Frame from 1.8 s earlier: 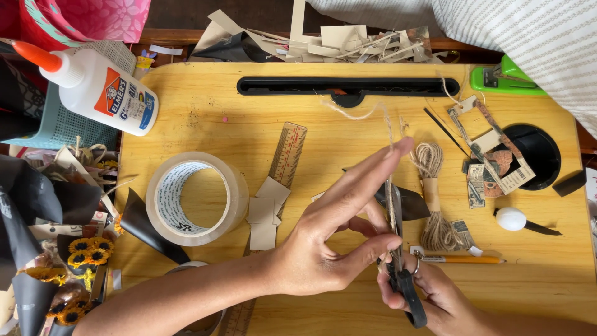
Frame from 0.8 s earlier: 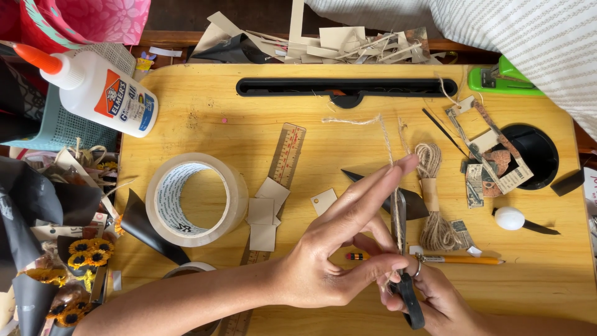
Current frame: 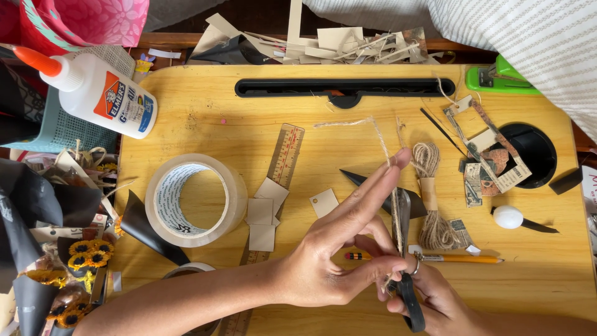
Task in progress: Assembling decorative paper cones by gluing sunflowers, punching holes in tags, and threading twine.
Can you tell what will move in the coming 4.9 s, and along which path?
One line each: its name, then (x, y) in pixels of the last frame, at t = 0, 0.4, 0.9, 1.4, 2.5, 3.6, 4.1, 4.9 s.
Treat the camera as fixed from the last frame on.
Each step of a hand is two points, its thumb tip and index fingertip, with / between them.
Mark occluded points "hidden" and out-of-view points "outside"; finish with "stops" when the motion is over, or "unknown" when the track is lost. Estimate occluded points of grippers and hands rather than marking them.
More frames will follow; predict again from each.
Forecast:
black-handled scissors: (403, 259) (402, 256) (403, 259) (399, 256) (398, 255) (487, 249) (466, 232) (484, 263)
short piece of jute twine: (388, 161) (394, 160) (389, 162) (385, 157) (382, 157) (389, 168) (370, 203) (361, 219)
left hand: (404, 267)/(401, 168) (406, 269)/(403, 174) (407, 269)/(398, 172) (404, 266)/(393, 164) (405, 271)/(392, 164) (403, 257)/(399, 178) (407, 255)/(412, 213) (408, 262)/(414, 237)
right hand: (392, 302)/(384, 285) (385, 293)/(393, 287) (397, 309)/(383, 281) (387, 297)/(383, 286) (387, 294)/(385, 281) (407, 301)/(413, 267) (395, 272)/(410, 262) (403, 277)/(422, 271)

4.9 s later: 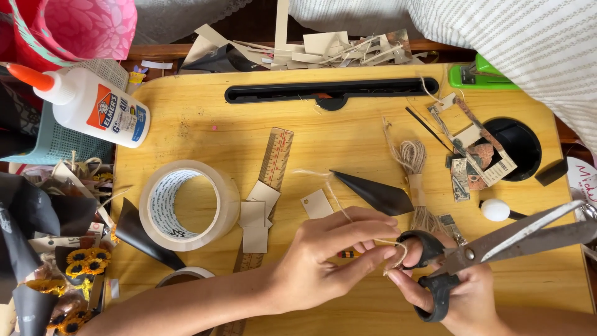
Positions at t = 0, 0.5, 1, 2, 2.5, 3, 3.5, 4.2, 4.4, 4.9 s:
black-handled scissors: (468, 255) (469, 245) (453, 261) (425, 238) (417, 234) (398, 237) (402, 230) (394, 228) stops
short piece of jute twine: (347, 217) (363, 219) (377, 231) (360, 158) (326, 142) (336, 156) (332, 155) (333, 158) (335, 160) (334, 166)
left hand: (389, 255)/(393, 230) (392, 255)/(394, 197) (389, 259)/(393, 233) (375, 237)/(359, 177) (355, 219)/(330, 157) (353, 226)/(339, 172) (360, 221)/(334, 171) (359, 222)/(337, 175) (363, 224)/(341, 176) (366, 227)/(340, 177)
right hand: (392, 272)/(409, 265) (393, 262)/(409, 257) (389, 266)/(403, 261) (403, 295)/(384, 241) (407, 251)/(428, 200) (391, 259)/(410, 210) (408, 243)/(409, 217) (385, 259)/(397, 213) (388, 254)/(398, 212) (384, 253)/(396, 208)

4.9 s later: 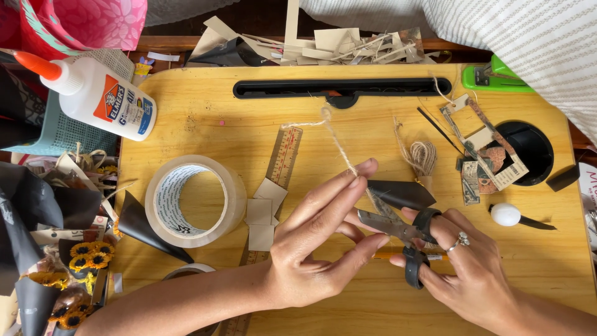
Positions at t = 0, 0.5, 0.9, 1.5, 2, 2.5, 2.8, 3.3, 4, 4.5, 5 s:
black-handled scissors: (404, 231) (403, 228) (407, 227) (405, 227) (407, 230) (474, 213) (472, 205) (495, 239) (450, 236) (403, 229) (404, 228)
short piece of jute twine: (352, 168) (342, 168) (348, 167) (355, 163) (362, 169) (374, 171) (399, 182) (407, 278) (366, 193) (381, 205) (379, 203)
left hand: (382, 232)/(360, 181) (380, 231)/(353, 181) (379, 231)/(357, 183) (381, 233)/(360, 176) (387, 246)/(368, 184) (389, 242)/(373, 157) (401, 260)/(413, 211) (391, 277)/(407, 263) (362, 220)/(367, 207) (370, 230)/(379, 217) (373, 227)/(380, 211)
right hand: (394, 257)/(408, 211) (396, 255)/(412, 211) (410, 245)/(413, 213) (396, 255)/(410, 208) (398, 253)/(407, 211) (422, 252)/(434, 234) (411, 267)/(414, 247) (422, 293)/(430, 274) (416, 263)/(435, 207) (388, 259)/(404, 208) (392, 257)/(405, 211)

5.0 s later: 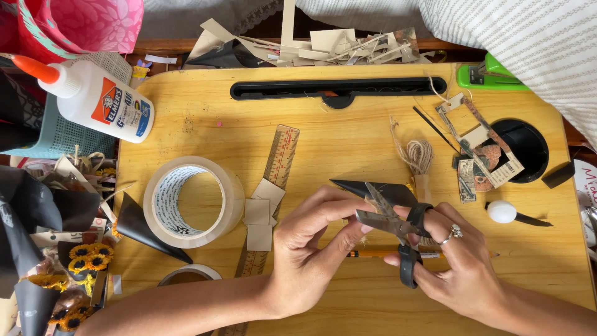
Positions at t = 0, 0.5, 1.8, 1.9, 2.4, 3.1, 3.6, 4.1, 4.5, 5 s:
black-handled scissors: (399, 227) (404, 221) (394, 220) (395, 222) (402, 205) (401, 203) (391, 222) (391, 219) stops
short piece of jute twine: (371, 202) (368, 197) (372, 209) (372, 209) (351, 204) (344, 216) (360, 202) stops
left hand: (367, 226)/(372, 210) (368, 221)/(373, 214) (365, 224)/(367, 185) (365, 224)/(369, 186) (343, 199)/(351, 165) (346, 202)/(357, 191) (351, 217)/(360, 207) (350, 215)/(362, 209) (357, 217)/(367, 213) (361, 216)/(365, 228)
right hand: (387, 256)/(400, 210) (393, 248)/(405, 206) (385, 251)/(397, 202) (385, 251)/(399, 201) (393, 241)/(406, 198) (391, 244)/(404, 207) (383, 248)/(398, 200) (385, 244)/(401, 198) (389, 242)/(404, 198) (416, 233)/(406, 202)

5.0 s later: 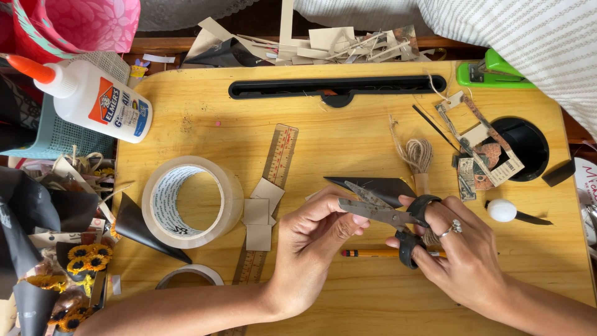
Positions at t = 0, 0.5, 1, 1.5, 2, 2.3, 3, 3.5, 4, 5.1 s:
black-handled scissors: (395, 217) (392, 215) (391, 218) (393, 220) (396, 218) (420, 200) (386, 222) (385, 226) (389, 224) (427, 200)
short piece of jute twine: (358, 201) (343, 187) (361, 201) (360, 199) (360, 197) (359, 196) (355, 224) (370, 235) (370, 238) (371, 225)
left hand: (360, 216)/(364, 228) (338, 204)/(350, 199) (354, 219)/(359, 211) (362, 224)/(367, 216) (368, 223)/(371, 224) (360, 211)/(365, 204) (342, 211)/(344, 201) (353, 216)/(357, 210) (360, 220)/(365, 210) (369, 219)/(369, 210)
right hand: (416, 233)/(406, 201) (387, 238)/(404, 193) (407, 230)/(403, 197) (400, 230)/(407, 198) (420, 228)/(409, 199) (400, 239)/(400, 193) (382, 249)/(396, 201) (383, 251)/(394, 206) (387, 246)/(397, 205) (407, 243)/(404, 217)

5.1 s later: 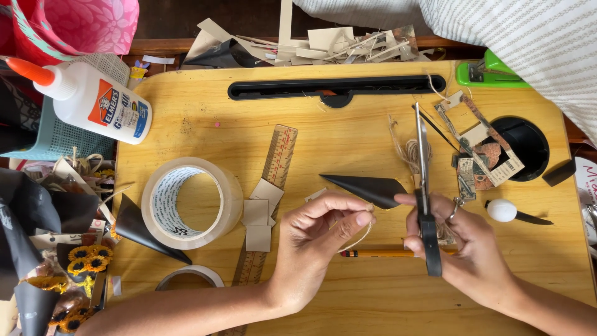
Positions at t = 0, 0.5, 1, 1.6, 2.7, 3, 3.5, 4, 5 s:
black-handled scissors: (425, 201) (391, 225) (392, 222) (392, 228) (410, 238) (418, 221) (442, 202) (426, 220) (431, 275)
short piece of jute twine: (368, 227) (350, 232) (358, 238) (361, 243) (360, 240) (361, 234) (403, 215) (375, 197) (384, 216)
left hand: (366, 220)/(367, 212) (352, 218)/(357, 207) (362, 226)/(363, 215) (372, 232)/(370, 224) (354, 218)/(363, 226) (333, 198)/(343, 193) (389, 245)/(395, 224) (385, 246)/(388, 214) (391, 264)/(385, 204)
right hand: (405, 244)/(403, 218) (385, 251)/(400, 201) (395, 237)/(403, 202) (385, 248)/(401, 200) (382, 306)/(374, 285) (388, 282)/(380, 269) (399, 253)/(394, 244) (395, 270)/(393, 247) (422, 326)/(407, 259)

